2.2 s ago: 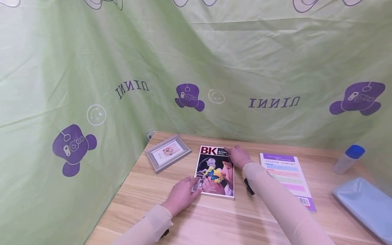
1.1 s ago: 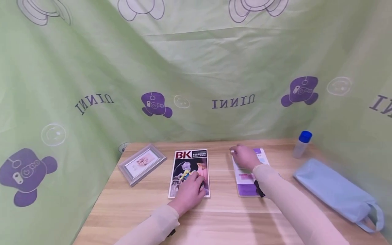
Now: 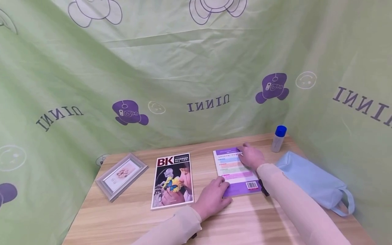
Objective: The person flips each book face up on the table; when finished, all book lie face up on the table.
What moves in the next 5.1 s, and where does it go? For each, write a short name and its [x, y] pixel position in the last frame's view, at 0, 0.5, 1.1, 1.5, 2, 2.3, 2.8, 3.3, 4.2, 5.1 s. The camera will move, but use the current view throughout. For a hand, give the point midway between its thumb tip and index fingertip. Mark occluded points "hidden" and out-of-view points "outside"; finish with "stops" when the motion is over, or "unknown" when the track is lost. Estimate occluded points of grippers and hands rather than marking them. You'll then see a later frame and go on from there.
purple paperback book: [236, 171] [236, 171] [236, 171] [236, 171] [236, 171] [235, 171] [235, 170] [234, 170] [233, 170] [229, 168]
left hand: [230, 193] [233, 192] [232, 192] [231, 192] [231, 192] [231, 192] [231, 192] [231, 193] [225, 188] [218, 185]

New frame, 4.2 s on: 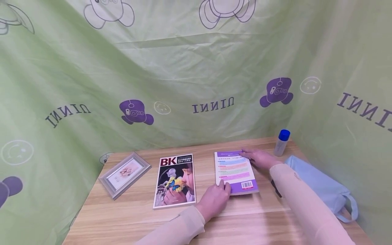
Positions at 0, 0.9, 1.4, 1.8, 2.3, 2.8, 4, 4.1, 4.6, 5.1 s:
purple paperback book: [235, 171] [231, 170] [230, 170] [229, 169] [227, 169] [226, 166] [225, 163] [224, 163] [224, 159] [223, 159]
left hand: [227, 189] [221, 186] [218, 185] [216, 182] [212, 180] [209, 178] [206, 171] [206, 171] [205, 169] [203, 169]

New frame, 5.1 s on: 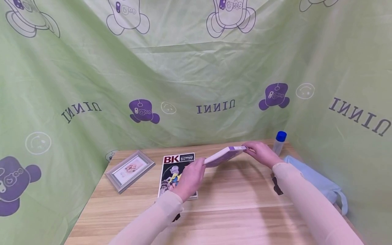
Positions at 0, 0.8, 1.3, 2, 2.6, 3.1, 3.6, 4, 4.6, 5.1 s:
purple paperback book: [224, 155] [223, 153] [222, 153] [221, 155] [223, 156] [226, 157] [229, 161] [230, 163] [230, 165] [232, 167]
left hand: [206, 164] [203, 162] [202, 161] [199, 157] [200, 153] [205, 156] [209, 159] [209, 160] [210, 163] [211, 165]
right hand: [244, 151] [243, 148] [243, 148] [241, 147] [243, 147] [246, 149] [248, 151] [249, 153] [247, 154] [247, 158]

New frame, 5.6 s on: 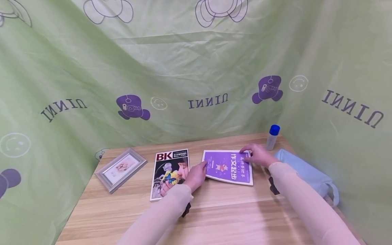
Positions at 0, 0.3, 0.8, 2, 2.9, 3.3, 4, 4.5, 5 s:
left hand: [207, 165] [207, 166] [208, 168] [210, 159] [211, 156] [210, 156] [208, 160] [207, 163] [207, 164]
right hand: [242, 157] [242, 158] [241, 160] [239, 169] [243, 179] [244, 177] [245, 171] [246, 167] [246, 165]

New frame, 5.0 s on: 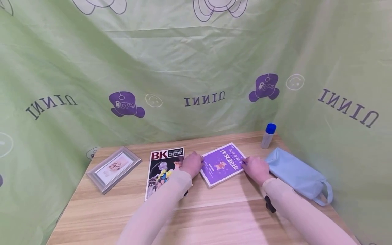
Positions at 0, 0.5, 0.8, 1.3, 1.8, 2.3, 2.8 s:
left hand: [204, 163] [203, 167] [203, 169] [202, 172] [203, 176] [204, 179] [206, 183]
right hand: [243, 164] [242, 161] [242, 160] [240, 158] [236, 155] [234, 153] [231, 150]

